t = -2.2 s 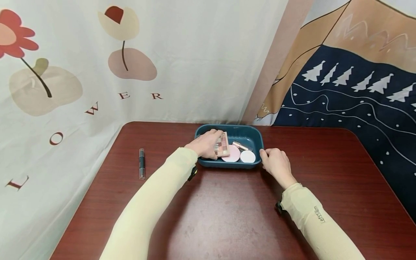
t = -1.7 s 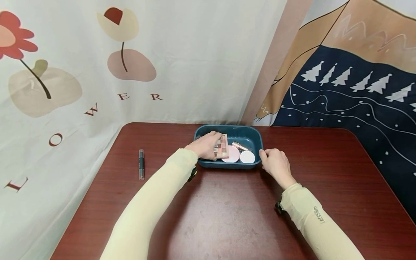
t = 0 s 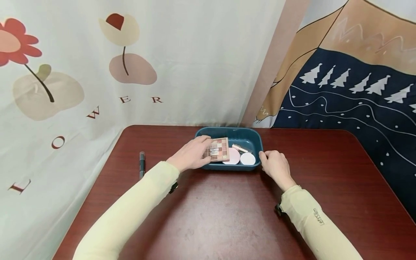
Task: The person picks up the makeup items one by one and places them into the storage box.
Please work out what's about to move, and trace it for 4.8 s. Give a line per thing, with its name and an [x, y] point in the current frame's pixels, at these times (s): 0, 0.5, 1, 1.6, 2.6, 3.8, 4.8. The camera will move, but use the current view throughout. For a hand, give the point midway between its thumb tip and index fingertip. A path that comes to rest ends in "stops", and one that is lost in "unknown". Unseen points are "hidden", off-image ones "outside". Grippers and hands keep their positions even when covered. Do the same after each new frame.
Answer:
left hand: [206, 149] [198, 151] [190, 153] [176, 155] [150, 159] [138, 162] [134, 170]

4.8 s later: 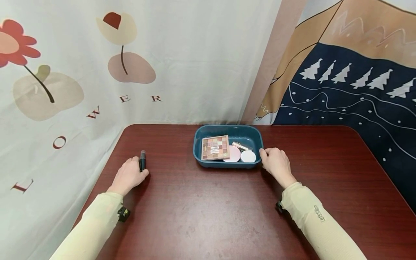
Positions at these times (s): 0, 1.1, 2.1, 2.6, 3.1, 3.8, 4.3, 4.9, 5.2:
dark makeup stick with clear caps: [142, 165] [144, 162] [153, 157] [157, 156] [162, 155] [170, 150] [175, 149] [183, 145] [188, 145]
left hand: [135, 169] [134, 167] [144, 162] [148, 162] [153, 160] [161, 155] [167, 153] [174, 149] [179, 148]

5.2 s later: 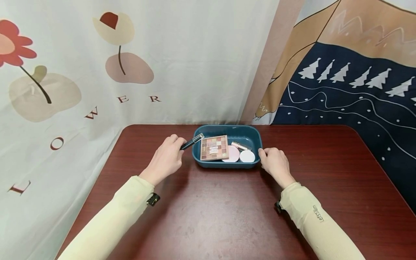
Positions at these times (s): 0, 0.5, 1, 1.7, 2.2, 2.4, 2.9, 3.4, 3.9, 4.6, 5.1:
dark makeup stick with clear caps: [187, 145] [190, 143] [192, 142] [198, 140] [202, 140] [203, 139] [207, 139] [209, 138] [210, 138] [213, 137] [213, 136]
left hand: [178, 148] [181, 147] [183, 145] [188, 143] [192, 142] [193, 142] [196, 141] [197, 140] [199, 140] [202, 139] [203, 138]

